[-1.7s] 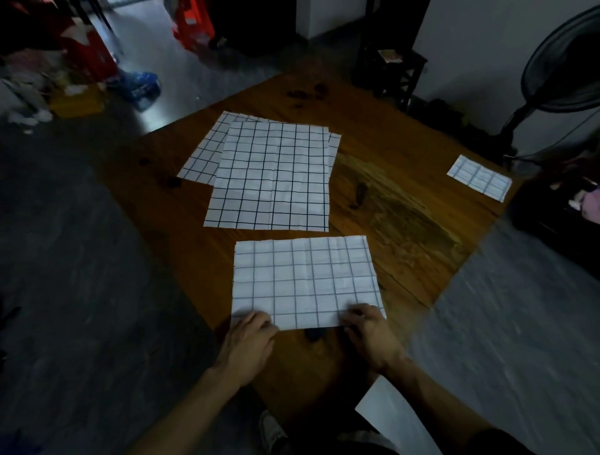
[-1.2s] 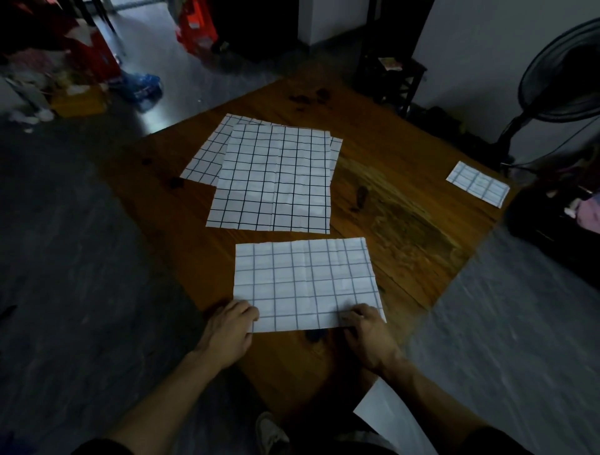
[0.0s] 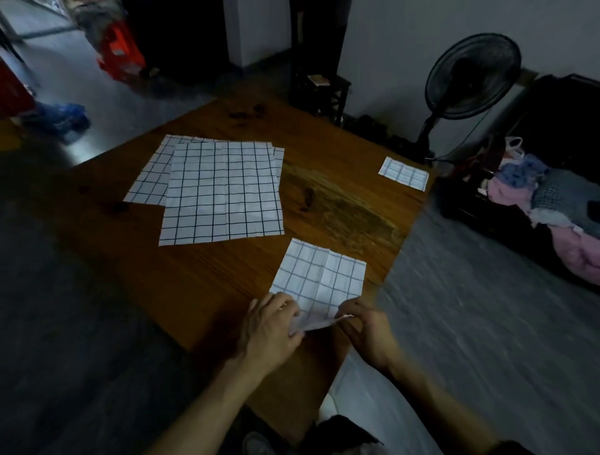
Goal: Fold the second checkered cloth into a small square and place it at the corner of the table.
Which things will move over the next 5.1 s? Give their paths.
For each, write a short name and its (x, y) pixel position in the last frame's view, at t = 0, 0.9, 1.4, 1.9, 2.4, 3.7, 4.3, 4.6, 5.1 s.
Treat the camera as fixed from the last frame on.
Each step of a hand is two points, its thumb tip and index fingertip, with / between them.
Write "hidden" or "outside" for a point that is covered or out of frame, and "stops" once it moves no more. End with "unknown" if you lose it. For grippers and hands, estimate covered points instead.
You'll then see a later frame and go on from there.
white checkered cloth: (317, 284) (337, 273) (331, 276) (336, 277) (337, 277) (289, 277) (281, 308) stops
left hand: (306, 330)/(302, 315) (306, 267)/(305, 241) (317, 314)/(334, 287) (297, 303)/(310, 287) (304, 300)/(307, 289) (266, 278)/(262, 275) (264, 334)/(266, 318) (260, 318)/(259, 305) (269, 326)/(274, 288)
right hand: (339, 321)/(334, 321) (378, 276)/(384, 260) (351, 317)/(348, 293) (362, 308)/(359, 298) (367, 315)/(366, 292) (313, 267)/(308, 257) (313, 309)/(306, 298) (310, 298)/(303, 287) (291, 318)/(283, 280)

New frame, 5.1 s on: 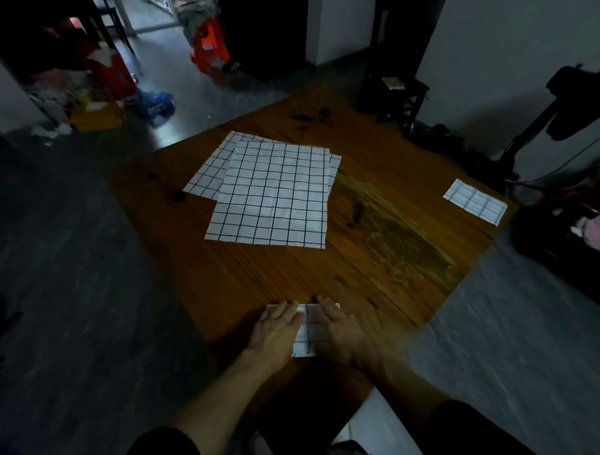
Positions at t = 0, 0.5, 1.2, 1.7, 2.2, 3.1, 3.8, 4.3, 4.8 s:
white checkered cloth: (306, 329) (309, 330) (306, 338) (346, 292) (429, 310) (500, 257) (454, 225) (448, 227) (448, 227)
left hand: (290, 345)/(303, 306) (286, 332)/(288, 303) (292, 312)/(292, 311) (319, 281)/(315, 280) (415, 286)/(407, 288) (490, 223)/(489, 227) (444, 190)/(442, 185) (455, 191)/(443, 187) (447, 273)/(419, 268)
right hand: (315, 343)/(313, 300) (331, 320)/(329, 299) (330, 317)/(329, 310) (385, 289)/(386, 292) (488, 319)/(491, 323) (571, 260)/(573, 264) (498, 227)/(500, 226) (500, 188)/(499, 185) (464, 240)/(449, 227)

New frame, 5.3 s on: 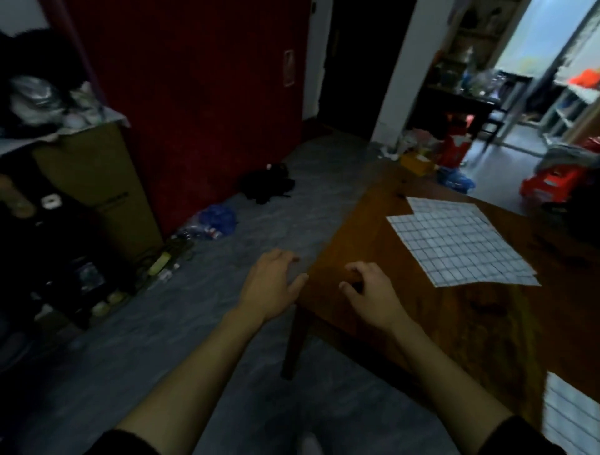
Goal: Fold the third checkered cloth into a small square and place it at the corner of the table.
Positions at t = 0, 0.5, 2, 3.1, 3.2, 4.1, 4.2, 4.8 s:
white checkered cloth: (461, 247) (461, 247) (461, 247) (452, 246) (451, 248) (446, 230) (445, 229) (418, 216)
left hand: (307, 275)/(298, 262) (244, 226)/(239, 214) (351, 173)/(357, 174) (396, 219)/(408, 221) (395, 220)/(403, 222) (413, 186)/(412, 183) (413, 183)/(413, 181) (391, 173)/(393, 170)
right hand: (342, 283)/(345, 268) (272, 219)/(284, 216) (370, 203)/(385, 207) (395, 223)/(412, 230) (391, 225)/(408, 233) (413, 228)/(415, 228) (413, 225)/(413, 224) (386, 193)/(386, 192)

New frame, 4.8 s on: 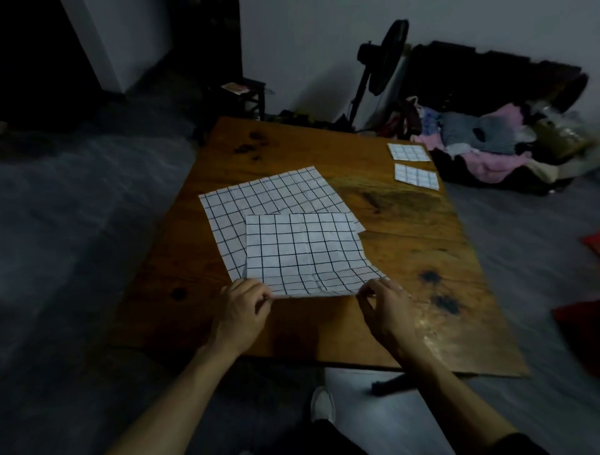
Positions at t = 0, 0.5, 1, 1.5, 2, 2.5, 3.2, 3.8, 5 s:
white checkered cloth: (307, 258) (309, 274) (323, 253) (319, 255) (321, 258) (321, 258) (318, 249) (334, 244) (370, 244)
left hand: (270, 304)/(272, 300) (266, 273)/(265, 267) (278, 231)/(276, 228) (298, 267)/(300, 253) (290, 300)/(300, 282) (267, 306)/(276, 300) (287, 277)/(287, 272) (314, 249)/(314, 230) (341, 200)/(340, 197)
right hand: (361, 297)/(360, 297) (361, 270)/(360, 269) (351, 238)/(350, 234) (331, 273)/(333, 258) (329, 305)/(333, 284) (343, 307)/(347, 289) (342, 287)/(351, 270) (363, 255)/(360, 250) (405, 226)/(405, 221)

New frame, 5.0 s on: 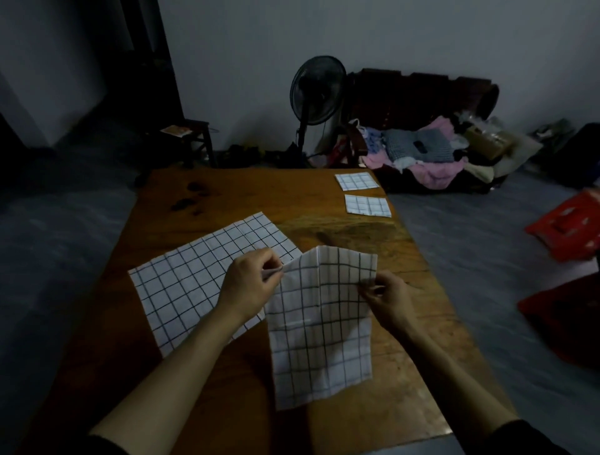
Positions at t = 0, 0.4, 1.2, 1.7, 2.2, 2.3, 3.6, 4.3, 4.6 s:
white checkered cloth: (321, 324) (315, 329) (316, 335) (310, 350) (314, 347) (314, 348) (316, 319) (327, 317) (325, 326)
left hand: (281, 271)/(279, 270) (283, 294)/(283, 291) (298, 314)/(295, 320) (300, 337)/(300, 306) (286, 333)/(281, 315) (287, 332)/(281, 309) (294, 301)/(292, 302) (297, 299)/(296, 298) (280, 320)/(293, 319)
right hand: (359, 284)/(358, 279) (353, 297)/(349, 296) (364, 299)/(349, 296) (312, 339)/(303, 308) (329, 316)/(324, 299) (330, 318)/(323, 298) (343, 306)/(344, 306) (350, 296)/(348, 293) (364, 315)/(350, 313)

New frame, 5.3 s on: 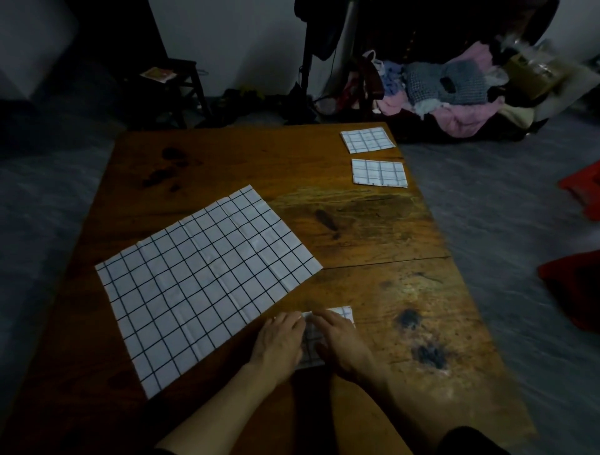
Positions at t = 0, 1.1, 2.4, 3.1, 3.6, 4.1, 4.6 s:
white checkered cloth: (314, 338) (314, 334) outside outside outside outside outside
left hand: (303, 341)/(307, 313) (298, 310)/(297, 312) outside outside outside outside outside
right hand: (316, 342)/(308, 314) (332, 315)/(331, 316) outside outside outside outside outside

